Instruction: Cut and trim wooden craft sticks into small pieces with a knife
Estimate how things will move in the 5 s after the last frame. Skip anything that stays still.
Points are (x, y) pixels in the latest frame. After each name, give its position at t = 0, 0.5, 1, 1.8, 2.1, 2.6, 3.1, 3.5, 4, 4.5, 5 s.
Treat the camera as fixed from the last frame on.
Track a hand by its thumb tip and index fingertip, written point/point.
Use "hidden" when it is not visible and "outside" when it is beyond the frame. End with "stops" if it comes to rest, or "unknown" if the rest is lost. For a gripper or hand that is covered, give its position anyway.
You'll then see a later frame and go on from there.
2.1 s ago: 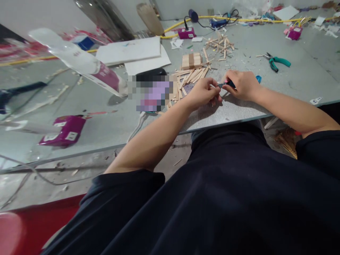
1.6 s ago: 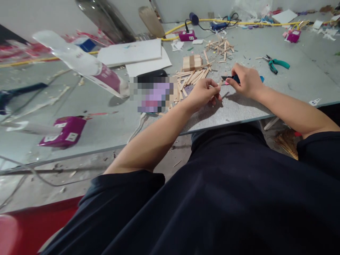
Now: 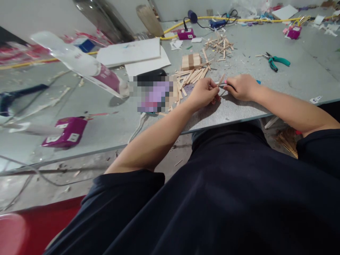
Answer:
wooden craft stick: (220, 81) (221, 87) (221, 90) stops
left hand: (218, 91)/(216, 89) (218, 94)/(217, 94) (218, 95)/(216, 96) stops

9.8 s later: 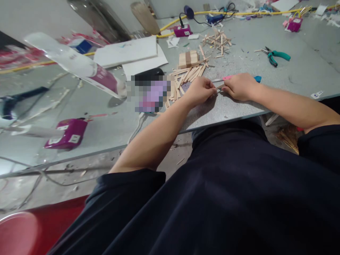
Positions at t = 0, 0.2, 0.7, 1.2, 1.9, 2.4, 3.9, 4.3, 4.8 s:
black and blue utility knife: (233, 87) (232, 86) (232, 86) (232, 85) (233, 80) (233, 87) stops
right hand: (221, 88)/(226, 88) (220, 88)/(227, 87) (221, 88)/(226, 87) (221, 88)/(226, 85) (224, 83)/(224, 77) (222, 89)/(224, 87) (222, 93)/(228, 93) stops

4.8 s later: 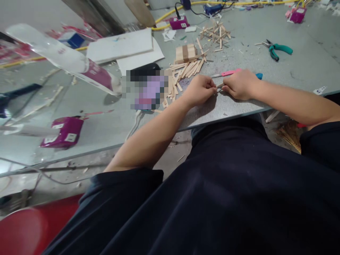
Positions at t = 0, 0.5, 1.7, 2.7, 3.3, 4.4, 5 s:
black and blue utility knife: (233, 84) (233, 81) (235, 97) (236, 99) (236, 102) stops
wooden craft stick: (219, 86) (220, 88) (211, 87) (220, 97) (221, 97) (223, 102) (223, 102)
left hand: (214, 92)/(214, 93) (216, 95)/(213, 93) (225, 93)/(219, 97) (219, 99)/(221, 100) (217, 104)/(222, 101) (214, 109)/(219, 105) (215, 109)/(220, 105)
right hand: (219, 89)/(228, 90) (222, 85)/(224, 83) (216, 104)/(229, 102) (227, 105)/(229, 98) (225, 105)/(230, 101) (225, 106)/(230, 105) (222, 108)/(232, 107)

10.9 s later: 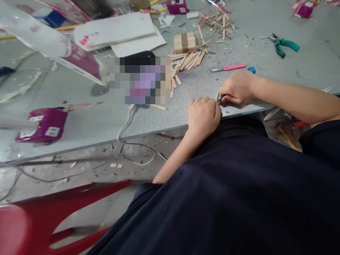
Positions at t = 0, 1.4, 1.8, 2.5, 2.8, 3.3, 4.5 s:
black and blue utility knife: (229, 93) (228, 85) (226, 83) (227, 83) (227, 85) (227, 91) (228, 95)
wooden craft stick: (218, 98) (213, 88) (210, 84) (212, 85) (212, 87) (211, 96) (215, 99)
left hand: (215, 104)/(215, 111) (218, 111)/(205, 112) (219, 108)/(205, 112) (210, 107)/(206, 115) (213, 109)/(207, 114) (214, 99)/(212, 105) (210, 101)/(209, 110)
right hand: (220, 99)/(227, 94) (219, 95)/(220, 89) (212, 89)/(215, 85) (216, 92)/(217, 88) (219, 93)/(220, 89) (214, 98)/(221, 93) (218, 99)/(226, 96)

